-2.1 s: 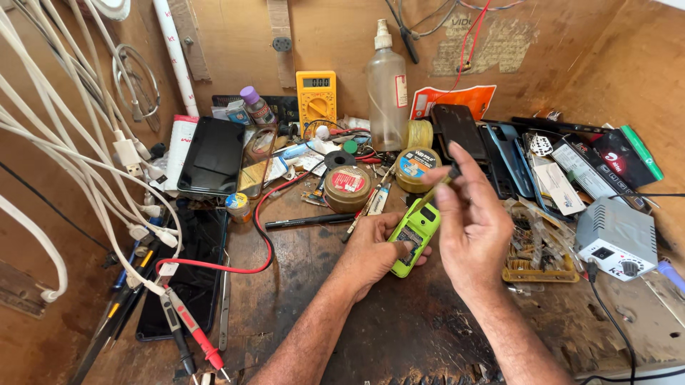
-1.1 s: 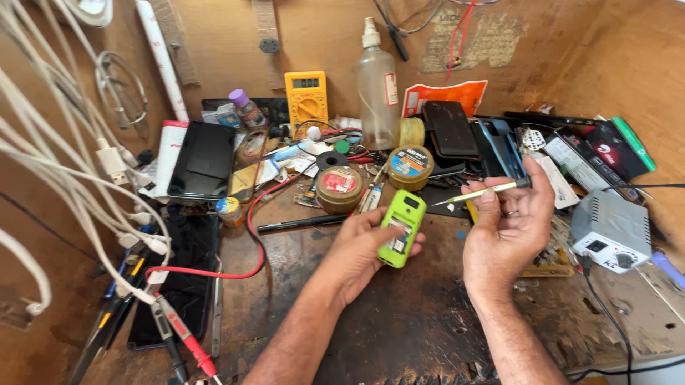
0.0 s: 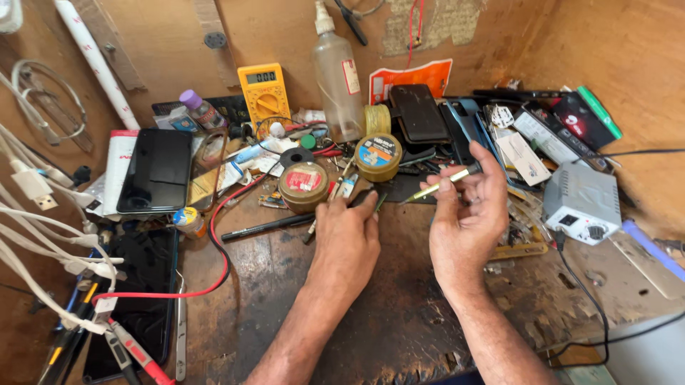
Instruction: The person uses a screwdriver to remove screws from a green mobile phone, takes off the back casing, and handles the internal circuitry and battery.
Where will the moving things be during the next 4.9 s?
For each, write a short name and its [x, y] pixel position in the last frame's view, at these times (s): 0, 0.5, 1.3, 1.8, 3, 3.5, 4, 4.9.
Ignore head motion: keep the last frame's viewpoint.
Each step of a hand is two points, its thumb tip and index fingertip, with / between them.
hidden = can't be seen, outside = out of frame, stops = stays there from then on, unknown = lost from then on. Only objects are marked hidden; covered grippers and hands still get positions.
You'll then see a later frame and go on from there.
green and black keypad phone: [372, 205] [363, 190] [360, 213] stops
yellow-green precision screwdriver: [441, 185] [446, 186] [413, 201] [379, 219] [371, 228] stops
left hand: [372, 216]/[372, 193] [362, 194]/[361, 173] [342, 203]/[355, 179] [340, 204]/[347, 178] [344, 210]/[345, 182] [345, 208]/[349, 181] [340, 207]/[345, 179] [343, 210]/[341, 182]
right hand: [443, 178]/[471, 146] [450, 180]/[482, 146] [408, 200]/[444, 152] [374, 223]/[401, 177] [357, 243]/[378, 193] [375, 220]/[385, 185] [379, 217]/[385, 176] [381, 215]/[383, 174]

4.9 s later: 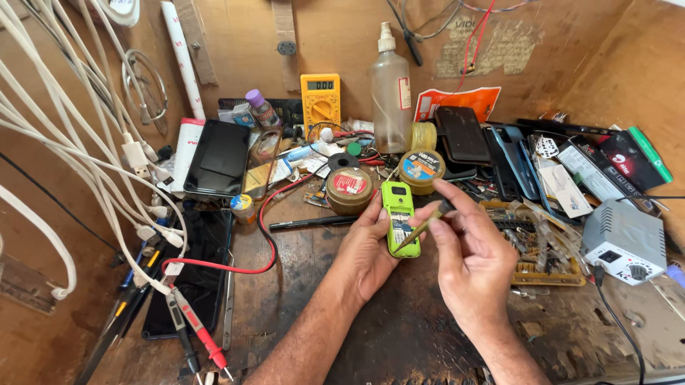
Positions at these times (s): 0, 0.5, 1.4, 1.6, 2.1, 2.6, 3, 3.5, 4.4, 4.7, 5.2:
green and black keypad phone: [401, 219] [402, 219] [399, 205] [389, 207] [415, 210] [383, 211] [398, 222] stops
yellow-green precision screwdriver: [423, 227] [425, 223] [472, 215] [481, 215] [489, 213] [477, 220] [481, 215] [463, 222] [450, 226] [447, 227] [442, 226]
left hand: [388, 214]/[387, 188] [390, 210]/[393, 184] [405, 201]/[396, 184] [424, 218]/[411, 212] [428, 230]/[420, 214] [412, 203]/[401, 204] [406, 234]/[401, 200] [402, 226]/[397, 202] stops
right hand: [432, 219]/[439, 182] [417, 228]/[439, 184] [478, 211]/[505, 182] [488, 209]/[517, 186] [496, 205]/[529, 188] [476, 218]/[505, 188] [477, 212]/[521, 176] [456, 225]/[499, 188] [444, 228]/[477, 191] [440, 232]/[465, 193] [428, 230]/[450, 194]

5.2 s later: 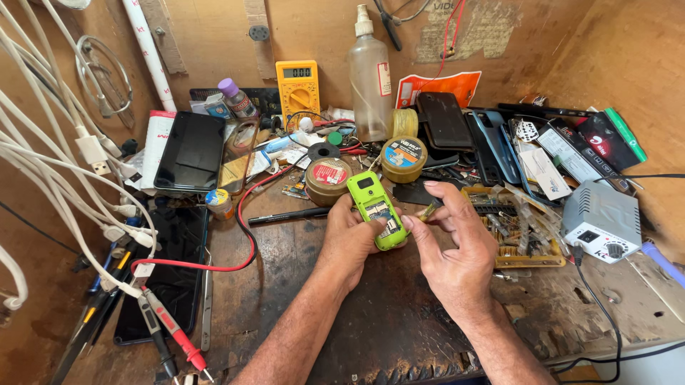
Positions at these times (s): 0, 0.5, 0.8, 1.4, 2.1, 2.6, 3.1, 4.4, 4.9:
yellow-green precision screwdriver: [424, 215] [431, 216] [431, 214] [432, 213] [432, 211] [435, 212] [463, 205] [448, 215] [443, 207]
left hand: [385, 219]/[380, 195] [386, 224]/[382, 196] [385, 220]/[381, 194] [387, 221]/[385, 195] [387, 222]/[385, 195] [387, 221]/[385, 196] [387, 222]/[384, 196] [363, 187]/[372, 167] [393, 201]/[365, 166]
right hand: [410, 219]/[431, 182] [427, 215]/[447, 181] [420, 212]/[442, 177] [431, 213]/[444, 173] [426, 217]/[442, 175] [430, 208]/[442, 173] [460, 207]/[489, 167] [427, 200]/[439, 189] [436, 205]/[438, 189]

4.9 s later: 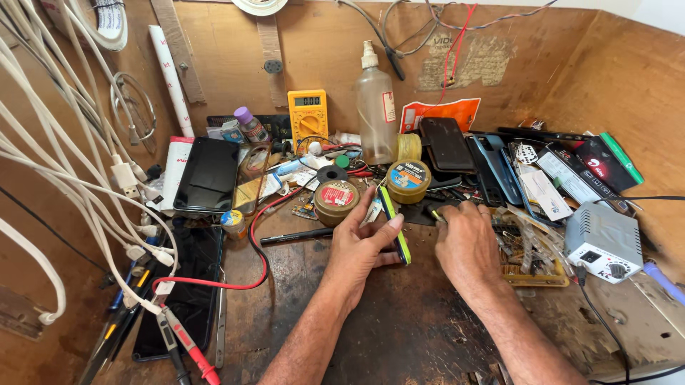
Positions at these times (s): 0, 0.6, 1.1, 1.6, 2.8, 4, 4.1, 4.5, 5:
green and black keypad phone: [394, 225] [396, 229] [397, 232] [397, 232] stops
left hand: [399, 221]/[372, 188] [402, 223]/[379, 189] [404, 226]/[379, 194] [405, 225]/[381, 194] [400, 223]/[384, 190] [405, 228]/[385, 197] stops
right hand: [441, 225]/[443, 209] [420, 265]/[416, 242] [423, 269]/[419, 249] [422, 269]/[418, 250] [432, 258]/[427, 245] [422, 272]/[420, 255] [425, 272]/[423, 256] [416, 259]/[420, 244] [410, 239]/[411, 235]

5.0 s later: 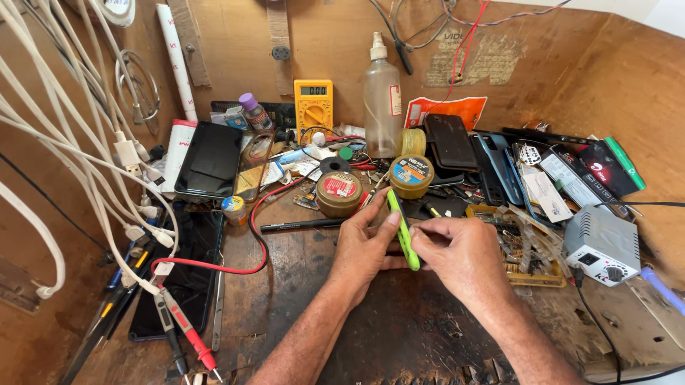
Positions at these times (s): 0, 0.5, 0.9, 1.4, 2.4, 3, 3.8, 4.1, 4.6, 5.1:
left hand: [398, 216]/[390, 190] [413, 252]/[390, 194] [417, 251]/[391, 193] [415, 249]/[389, 195] [405, 234]/[389, 186] [408, 236]/[387, 187] [408, 231]/[381, 183] [400, 224]/[388, 195] [396, 228]/[386, 203] [399, 233]/[389, 201]
right hand: [413, 233]/[414, 230] [416, 230]/[413, 215] [414, 218]/[414, 207] [406, 204]/[401, 191] [424, 256]/[425, 239] [420, 253]/[438, 204] [446, 246]/[430, 240] [457, 242]/[447, 227] [452, 241]/[445, 224] [454, 245]/[444, 236]

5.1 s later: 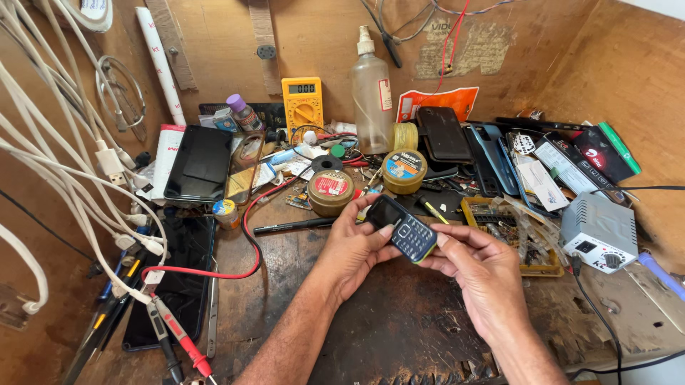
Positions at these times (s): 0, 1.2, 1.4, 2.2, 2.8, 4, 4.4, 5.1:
green and black keypad phone: [401, 229] [396, 235] [397, 235] [396, 236] [394, 227] [397, 224] [395, 220] [385, 217]
left hand: [389, 228]/[379, 197] [423, 263]/[388, 195] [421, 262]/[387, 195] [415, 262]/[388, 194] [404, 245]/[382, 190] [407, 232]/[375, 193] [376, 209]/[387, 193] [389, 218]/[380, 186]
right hand: [445, 238]/[435, 229] [418, 232]/[408, 224] [416, 231]/[409, 224] [400, 205]/[392, 193] [425, 231]/[415, 222] [424, 248]/[422, 223] [434, 243]/[420, 227] [406, 250]/[404, 225]

